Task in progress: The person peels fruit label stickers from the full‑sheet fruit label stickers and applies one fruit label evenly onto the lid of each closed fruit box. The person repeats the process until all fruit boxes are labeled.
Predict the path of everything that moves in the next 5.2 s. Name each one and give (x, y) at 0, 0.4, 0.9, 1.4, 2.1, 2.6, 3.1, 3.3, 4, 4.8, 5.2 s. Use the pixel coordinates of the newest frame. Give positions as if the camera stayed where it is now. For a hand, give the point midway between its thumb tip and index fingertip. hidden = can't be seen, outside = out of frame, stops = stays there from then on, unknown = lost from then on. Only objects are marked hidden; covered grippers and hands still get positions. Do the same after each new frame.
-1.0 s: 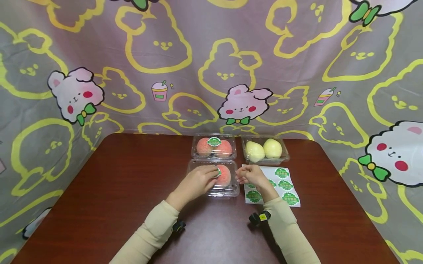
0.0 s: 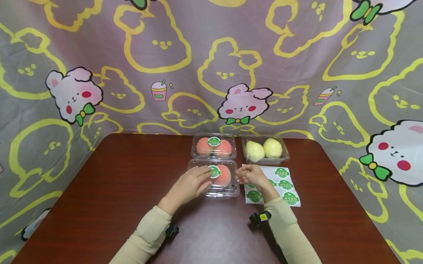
clear plastic box of red peaches with green label: (213, 178) (213, 178) (213, 178) (213, 178) (213, 178) (213, 178) (212, 178) (211, 178) (203, 179) (194, 178) (187, 177)
left hand: (212, 179) (210, 180) (207, 175) (202, 167) (190, 166) (186, 170) (187, 173) (186, 173) (178, 174) (169, 174) (163, 173)
right hand: (237, 173) (237, 173) (237, 173) (237, 174) (237, 175) (237, 175) (237, 176) (236, 177) (229, 177) (220, 177) (213, 177)

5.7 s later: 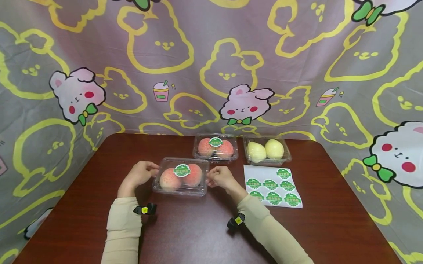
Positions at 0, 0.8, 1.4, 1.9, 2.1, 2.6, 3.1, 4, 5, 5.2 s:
clear plastic box of red peaches with green label: (182, 177) (178, 176) (172, 175) (165, 172) (164, 171) (163, 171) (164, 170) (164, 162) stops
left hand: (157, 172) (152, 176) (147, 175) (139, 173) (137, 172) (136, 175) (136, 174) (137, 169) stops
right hand: (207, 177) (203, 187) (196, 184) (188, 180) (187, 180) (184, 185) (184, 185) (185, 175) (194, 178) (197, 179)

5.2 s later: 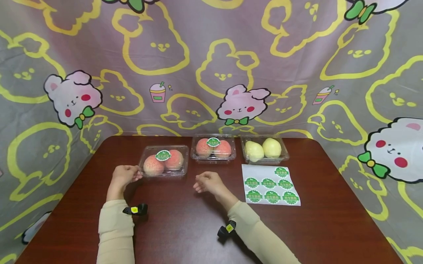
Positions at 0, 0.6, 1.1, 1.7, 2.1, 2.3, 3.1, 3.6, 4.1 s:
clear plastic box of red peaches with green label: (163, 161) (164, 159) (165, 156) (166, 152) (166, 149) stops
left hand: (137, 170) (138, 166) (139, 163) (141, 157) (141, 155) (141, 154) (140, 154) (142, 159) (150, 163)
right hand: (195, 179) (199, 180) (208, 178) (210, 176) (209, 176) (210, 175) (217, 169) (221, 167) (227, 163)

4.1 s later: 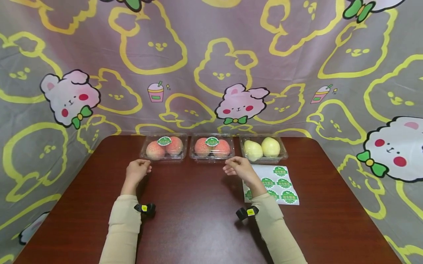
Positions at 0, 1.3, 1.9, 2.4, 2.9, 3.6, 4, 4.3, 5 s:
left hand: (148, 163) (196, 164) (215, 168) (228, 168) (236, 168) (243, 163) (244, 161) (246, 158) (249, 158)
right hand: (226, 163) (241, 157) (249, 155) (262, 154) (275, 155) (288, 158) (288, 157) (285, 156) (284, 155)

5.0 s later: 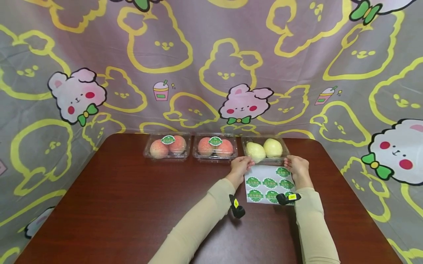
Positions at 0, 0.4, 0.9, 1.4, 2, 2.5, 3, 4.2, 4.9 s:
clear plastic box of yellow pears: (265, 150) (266, 150) (266, 149) (267, 150) (264, 151) (261, 153) (261, 154) (243, 157) (233, 164)
left hand: (252, 158) (252, 159) (251, 160) (250, 162) (247, 163) (243, 166) (240, 168) (220, 172) (207, 178)
right hand: (287, 156) (289, 157) (290, 158) (292, 160) (291, 160) (289, 164) (289, 164) (272, 170) (262, 175)

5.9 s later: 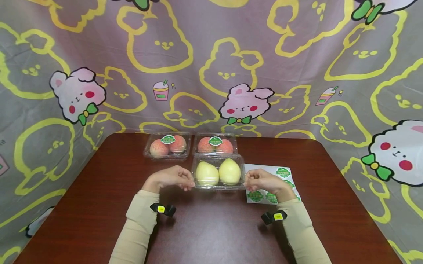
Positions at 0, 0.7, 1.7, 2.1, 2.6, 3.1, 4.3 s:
left hand: (192, 187) (189, 191) (187, 173) (192, 163) (204, 162) (214, 163) (217, 160)
right hand: (246, 185) (242, 189) (252, 176) (268, 169) (281, 170) (287, 174) (285, 177)

